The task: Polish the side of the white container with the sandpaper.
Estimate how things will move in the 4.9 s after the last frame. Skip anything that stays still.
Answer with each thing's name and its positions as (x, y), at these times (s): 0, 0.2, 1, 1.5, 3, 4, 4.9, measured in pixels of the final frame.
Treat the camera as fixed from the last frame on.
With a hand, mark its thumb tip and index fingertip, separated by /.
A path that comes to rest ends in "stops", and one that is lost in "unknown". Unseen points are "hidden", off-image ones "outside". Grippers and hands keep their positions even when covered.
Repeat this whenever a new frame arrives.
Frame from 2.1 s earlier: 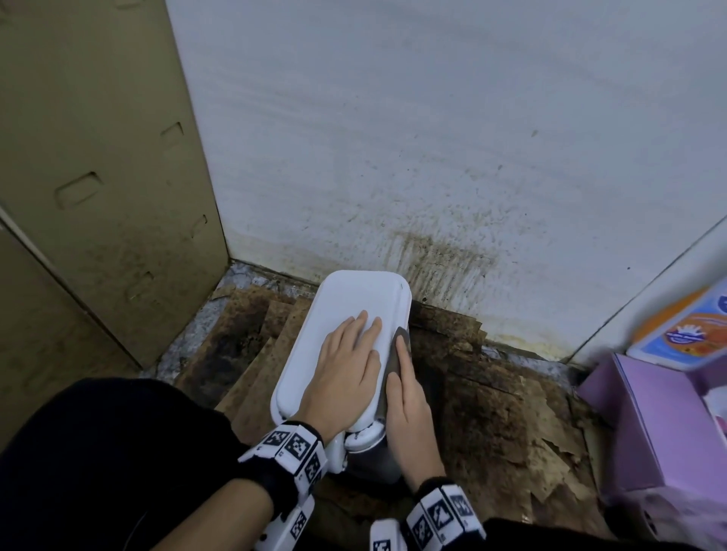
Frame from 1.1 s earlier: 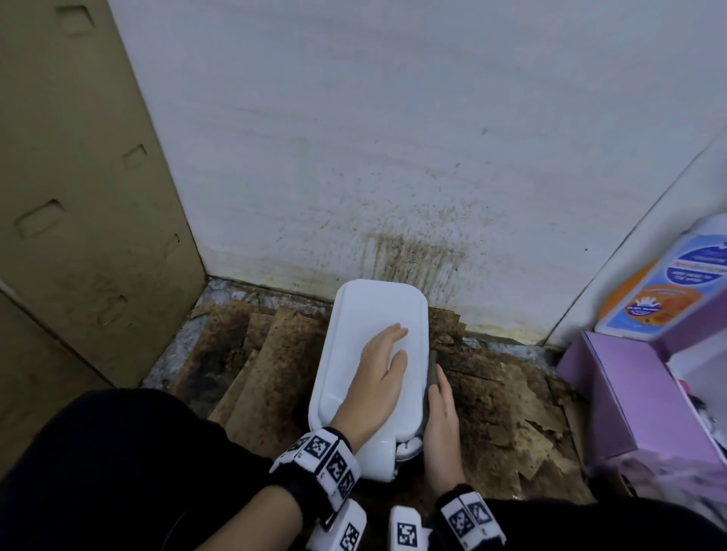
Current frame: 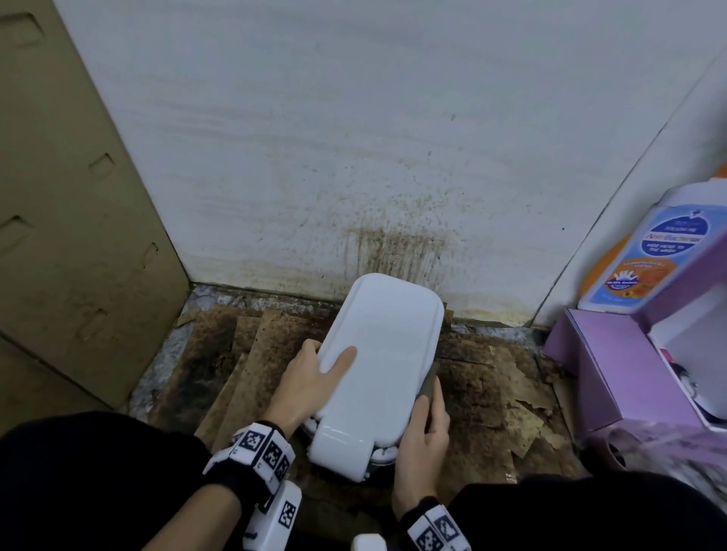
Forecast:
white lidded container: (376, 373) (366, 370) (357, 368) (359, 365) (358, 369) (368, 376) (367, 369)
folded dark sandpaper: (428, 386) (415, 383) (428, 305) (429, 308) (446, 318) (465, 357) (465, 357)
left hand: (353, 346)/(329, 357) (342, 343)/(321, 356) (328, 380)/(296, 397) (323, 381)/(301, 391) (300, 360)/(272, 380) (300, 334)/(268, 351) (296, 316)/(276, 326)
right hand: (423, 392)/(436, 374) (411, 392)/(426, 373) (425, 306)/(431, 291) (425, 303)/(423, 284) (451, 317)/(440, 309) (467, 359)/(467, 345) (465, 365)/(465, 346)

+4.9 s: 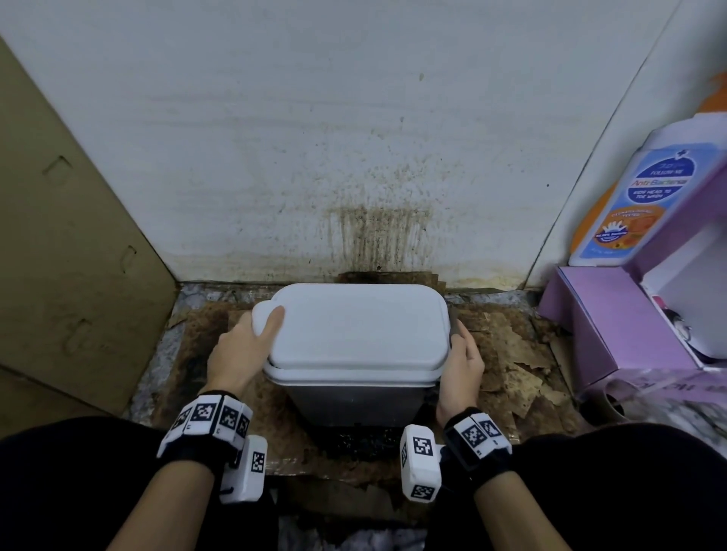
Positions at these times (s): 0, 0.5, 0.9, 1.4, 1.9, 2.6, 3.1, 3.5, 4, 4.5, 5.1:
white lidded container: (357, 350) (334, 344) (285, 341) (260, 341) stops
folded dark sandpaper: (454, 327) (434, 314) (371, 307) (364, 311) (301, 310) (288, 311) (344, 332) (297, 307) (355, 348) (347, 341) (313, 316)
left hand: (278, 304)/(262, 317) (329, 296)/(312, 275) (347, 287)/(345, 263) (281, 284)/(292, 258) (267, 284)/(281, 261) (254, 287)/(269, 264) (253, 287)/(268, 263) (262, 286)/(276, 264) (255, 288)/(271, 264) stops
right hand: (455, 335)/(454, 316) (435, 323)/(432, 305) (382, 308)/(377, 289) (375, 297)/(373, 286) (315, 309)/(316, 281) (289, 314)/(298, 280) (345, 334)/(354, 313) (299, 307)/(305, 278) (360, 348)/(363, 324) (351, 344)/(360, 321) (318, 313)/(321, 287)

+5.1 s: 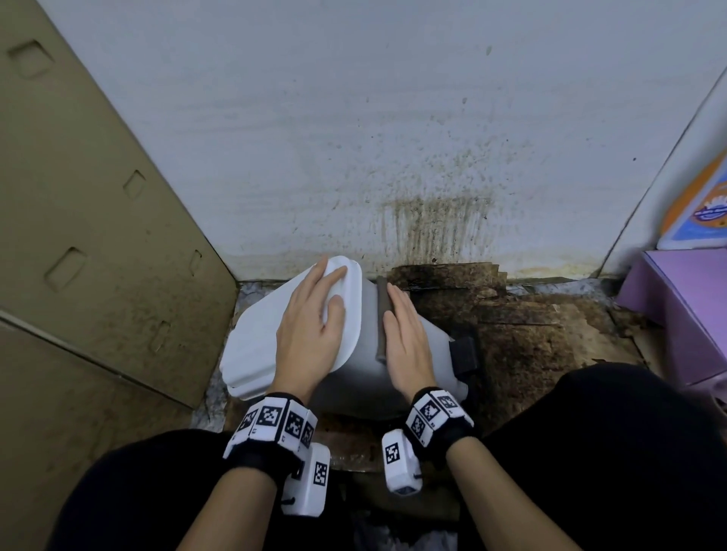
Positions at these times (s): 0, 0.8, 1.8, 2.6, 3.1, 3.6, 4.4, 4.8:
folded dark sandpaper: (384, 317) (373, 309) (397, 322) (429, 355) (370, 316) (378, 316) (422, 340) (383, 307)
right hand: (391, 314)/(389, 287) (383, 306)/(380, 277) (408, 317)/(404, 293) (436, 360)/(436, 334) (367, 328)/(370, 293) (377, 327)/(380, 295) (421, 337)/(427, 317) (386, 313)/(382, 286)

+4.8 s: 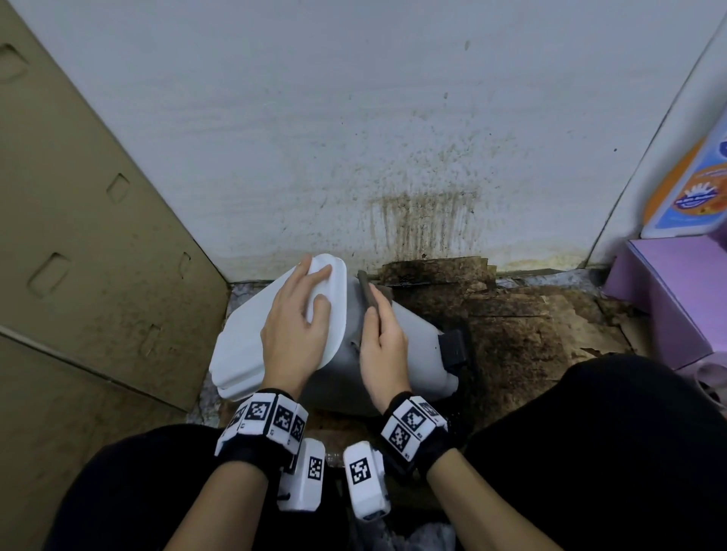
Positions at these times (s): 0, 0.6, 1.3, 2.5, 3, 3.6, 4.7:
folded dark sandpaper: (369, 302) (421, 331) (376, 314) (378, 315) (382, 318) (399, 323) (405, 327)
right hand: (372, 308)/(367, 282) (423, 332)/(424, 312) (378, 316)/(376, 292) (378, 313)/(374, 290) (385, 318)/(379, 293) (402, 325)/(400, 303) (407, 328)/(405, 307)

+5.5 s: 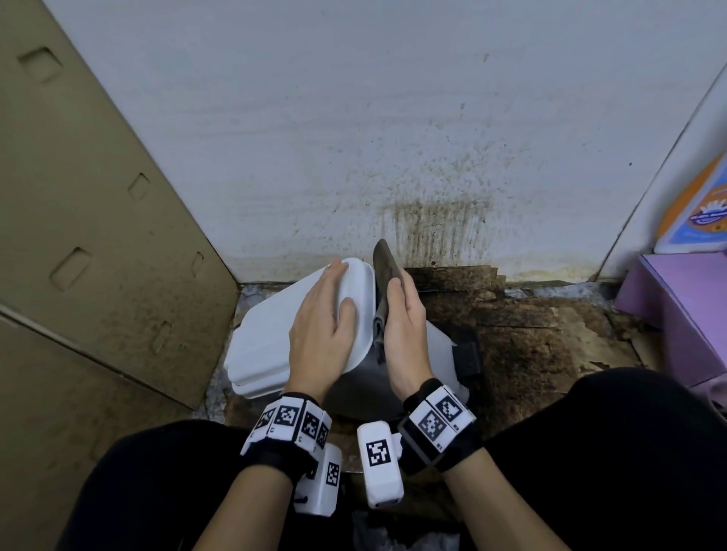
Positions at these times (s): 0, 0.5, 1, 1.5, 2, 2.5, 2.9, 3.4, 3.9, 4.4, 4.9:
white lidded container: (338, 345) (360, 344) (403, 345) (422, 350) (429, 355) (424, 354) (423, 353) (419, 352) (430, 348) stops
folded dark sandpaper: (385, 286) (423, 289) (496, 304) (524, 318) (539, 361) (531, 342) (532, 326) (528, 334) (525, 356) (511, 329) (510, 348)
left hand: (346, 297)/(347, 262) (382, 298)/(389, 266) (366, 304)/(370, 285) (363, 317)/(318, 331) (368, 310)/(335, 310) (368, 307)/(306, 306) (414, 338)/(356, 342) (406, 333)/(374, 341) (396, 327)/(372, 333) (430, 348)/(391, 348) (420, 348)/(391, 330)
right hand: (395, 282)/(384, 260) (418, 292)/(425, 264) (480, 306)/(498, 278) (504, 314)/(525, 293) (512, 354)/(551, 338) (505, 336)/(544, 322) (498, 323)/(519, 291) (489, 331)/(517, 301) (482, 349)/(530, 334) (487, 323)/(490, 305) (482, 338)/(498, 321)

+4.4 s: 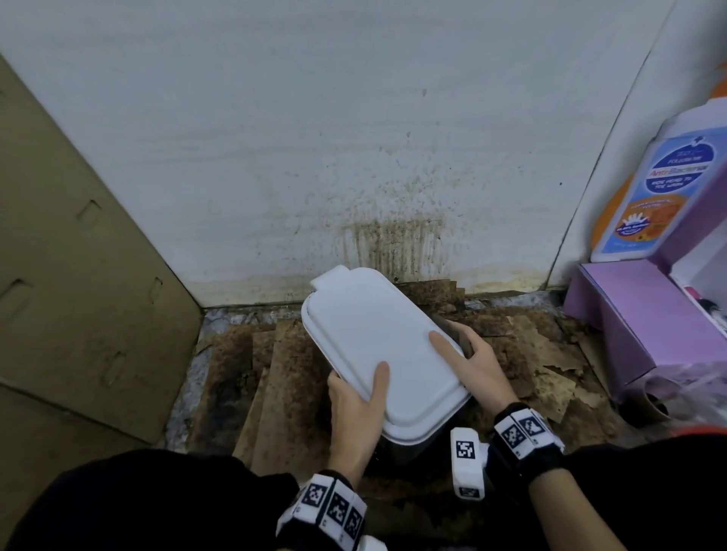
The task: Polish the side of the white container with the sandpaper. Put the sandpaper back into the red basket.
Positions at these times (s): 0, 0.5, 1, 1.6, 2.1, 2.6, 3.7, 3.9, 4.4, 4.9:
folded dark sandpaper: (457, 339) (456, 357) (438, 373) (448, 354) (385, 368) (389, 379) (412, 381) (445, 361) outside outside
left hand: (382, 361)/(348, 364) (372, 362)/(347, 347) (352, 358)/(348, 342) (356, 356)/(322, 344) (317, 354)/(333, 347) (361, 358)/(351, 333) (387, 347)/(384, 343) (411, 332)/(409, 329) (726, 289)/(710, 277) outside
right hand: (434, 334)/(438, 318) (429, 349)/(445, 332) (427, 366)/(443, 351) (459, 359)/(457, 335) (353, 390)/(340, 369) (409, 388)/(445, 342) (438, 367)/(454, 406) (476, 344)/(480, 375) outside outside

